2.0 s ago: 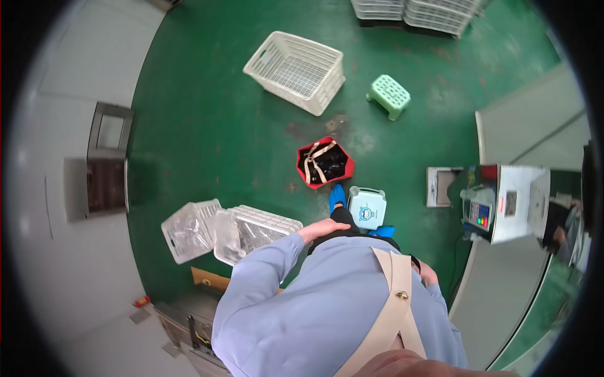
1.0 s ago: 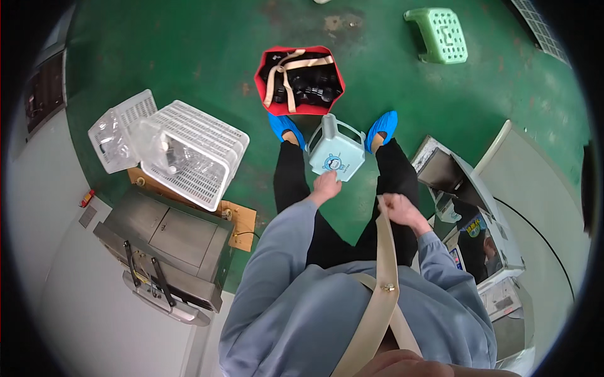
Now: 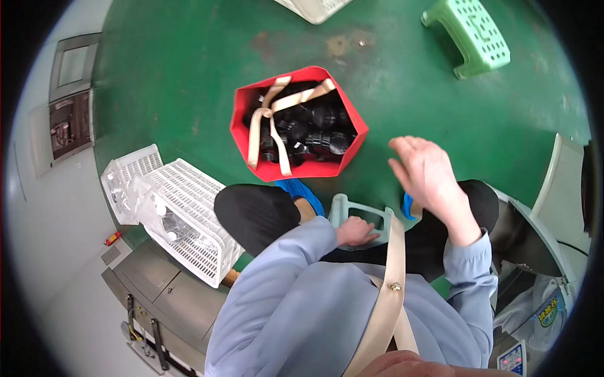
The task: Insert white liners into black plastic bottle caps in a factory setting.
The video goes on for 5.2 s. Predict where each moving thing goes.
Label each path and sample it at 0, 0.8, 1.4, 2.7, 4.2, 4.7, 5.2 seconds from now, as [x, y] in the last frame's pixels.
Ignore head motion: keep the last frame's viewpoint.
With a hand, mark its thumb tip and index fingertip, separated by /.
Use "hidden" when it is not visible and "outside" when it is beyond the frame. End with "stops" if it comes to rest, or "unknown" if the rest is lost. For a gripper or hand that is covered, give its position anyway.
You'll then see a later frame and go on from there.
red tote bag of black caps: [298, 124] [295, 122] [372, 126] [402, 139] [369, 196] [367, 208] [357, 223]
large empty white crate: [314, 8] [314, 8] [314, 8] outside [223, 79] stops
white crate of clear bottles: [192, 221] [192, 221] [192, 221] [192, 221] [188, 245] [191, 244] [202, 231]
left hand: [378, 236]/[365, 230] [375, 216]/[370, 212] [359, 170]/[354, 156] outside [212, 231]/[195, 232] [220, 204]/[224, 213] [216, 113]/[219, 120]
right hand: [397, 162]/[403, 151] [340, 168]/[341, 160] [428, 156]/[427, 154] [391, 178]/[395, 163] [411, 163]/[411, 155] [403, 161]/[403, 149] [396, 158]/[396, 147]

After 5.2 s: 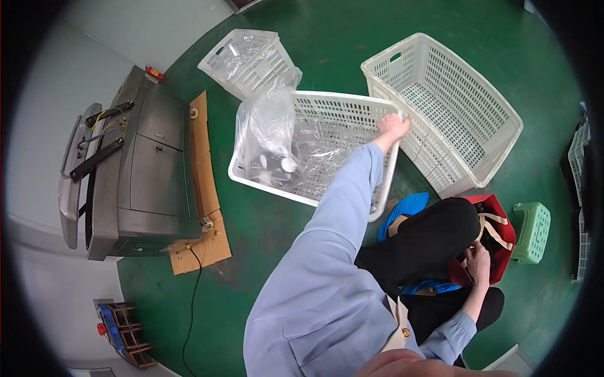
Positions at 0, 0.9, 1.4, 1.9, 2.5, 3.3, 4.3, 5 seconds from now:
red tote bag of black caps: [488, 239] [477, 240] [485, 243] [491, 228] [497, 210] [490, 247] [484, 240] [479, 242]
white crate of clear bottles: [318, 151] [310, 142] stops
translucent plastic bag of caps: [268, 134] [268, 131] [302, 84] [513, 266] [475, 266] [424, 311] [428, 271] [422, 267]
left hand: [408, 119]/[398, 123] [251, 132]/[246, 133] [223, 20]/[245, 9] [501, 177]/[510, 171] [472, 241]/[479, 245] [441, 294]/[440, 291] [430, 314]/[435, 311] [425, 286]/[421, 280]
right hand: [469, 249]/[472, 244] [459, 256]/[468, 248] [456, 252]/[461, 253] [476, 232]/[480, 233] [488, 249]/[489, 249] [475, 245]/[488, 239] [470, 230]/[473, 228] [511, 221]/[509, 222]

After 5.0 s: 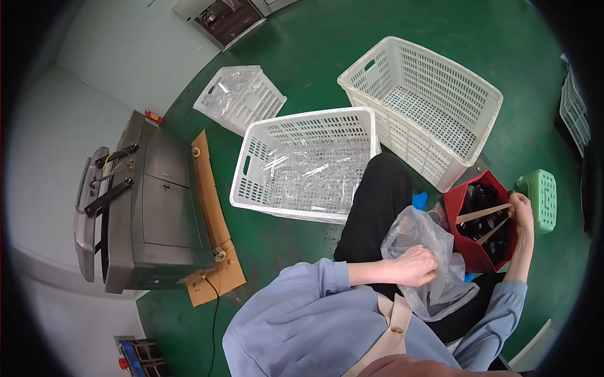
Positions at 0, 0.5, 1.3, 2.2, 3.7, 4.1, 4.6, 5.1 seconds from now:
red tote bag of black caps: [481, 222] [504, 209] [508, 213] stops
translucent plastic bag of caps: [427, 259] [427, 262] [447, 254] [428, 237] [423, 255] [421, 254] [433, 257] [436, 249]
left hand: [432, 277]/[427, 272] [429, 280]/[430, 271] [466, 252]/[464, 245] [430, 235]/[429, 228] [428, 242]/[436, 239] [430, 243]/[435, 242] [446, 233]/[448, 234] [436, 247]/[439, 257]
right hand: [513, 195]/[511, 197] [529, 194]/[530, 192] [518, 204]/[526, 205] [432, 282]/[438, 266] [439, 264]/[444, 255] [435, 260]/[437, 254] [456, 251]/[452, 251] [443, 265]/[444, 259]

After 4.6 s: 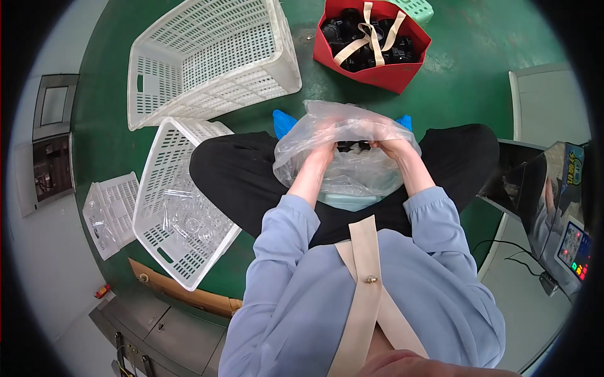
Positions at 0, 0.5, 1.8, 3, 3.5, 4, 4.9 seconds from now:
black bottle cap with white liner: hidden [353, 154] [344, 154] [350, 162] [350, 168] [354, 168] [352, 163]
left hand: [333, 120]/[336, 117] [335, 146]/[349, 147] [342, 161]/[341, 142] [343, 156]/[344, 151] [346, 160]/[347, 161] [352, 167]/[351, 168] [347, 159]/[348, 158]
right hand: [357, 126]/[354, 128] [359, 151]/[356, 144] [350, 174]/[351, 148] [361, 159]/[363, 151] [360, 164]/[358, 157] stops

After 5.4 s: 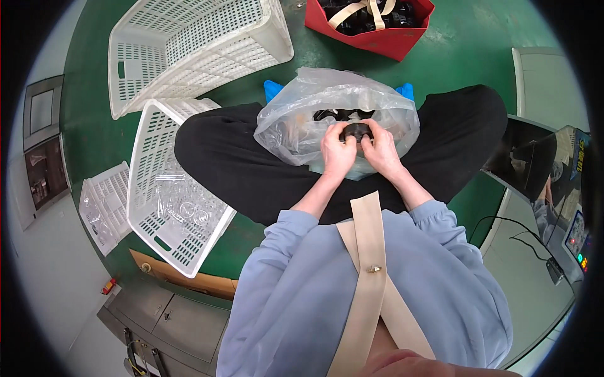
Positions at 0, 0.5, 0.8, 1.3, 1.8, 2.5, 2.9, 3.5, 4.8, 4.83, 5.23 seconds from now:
black bottle cap with white liner: hidden [339, 141] [335, 136] [346, 120] [344, 129] [343, 133] [352, 145] [369, 183] [358, 169] [360, 170] [363, 176]
black bottle cap with white liner: [357, 134] [369, 124] [374, 141] [367, 141] [365, 150] [369, 138] [360, 146] hidden hidden hidden hidden
left hand: [349, 137]/[350, 126] [327, 118]/[340, 115] [314, 117]/[332, 112] [343, 126]/[337, 109] [347, 127]/[339, 117] [335, 124]/[343, 116] [347, 123]/[361, 121] [381, 164]/[387, 159] [357, 141]/[361, 142] [358, 142]/[360, 144] [366, 149]/[366, 150]
right hand: [366, 136]/[362, 125] [371, 121]/[370, 115] [373, 128]/[366, 125] [359, 127]/[359, 129] [356, 136]/[356, 141] [372, 122]/[369, 119] [362, 132]/[360, 126] [352, 109]/[349, 100] [371, 145]/[372, 132] [370, 143]/[373, 130] [372, 140]/[378, 142]

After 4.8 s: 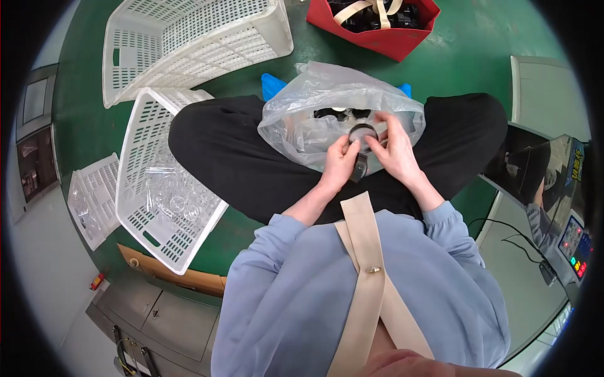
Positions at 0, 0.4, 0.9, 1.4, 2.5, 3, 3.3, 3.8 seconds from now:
black bottle cap with white liner: [358, 168] [361, 174] [363, 187] [357, 193] [353, 189] stops
black bottle cap with white liner: [363, 137] [366, 144] [378, 159] [375, 159] [367, 174] [366, 178] stops
left hand: [357, 139]/[359, 141] [364, 147]/[364, 148] [376, 156]/[363, 161] [373, 162]/[379, 146] [371, 154]/[358, 128] [375, 163]/[360, 139] stops
right hand: [371, 141]/[374, 128] [372, 138]/[378, 141] [359, 106]/[358, 102] [352, 114]/[348, 107] [368, 132]/[360, 131] [371, 160]/[363, 138] [374, 159]/[364, 138] [373, 153]/[365, 136]

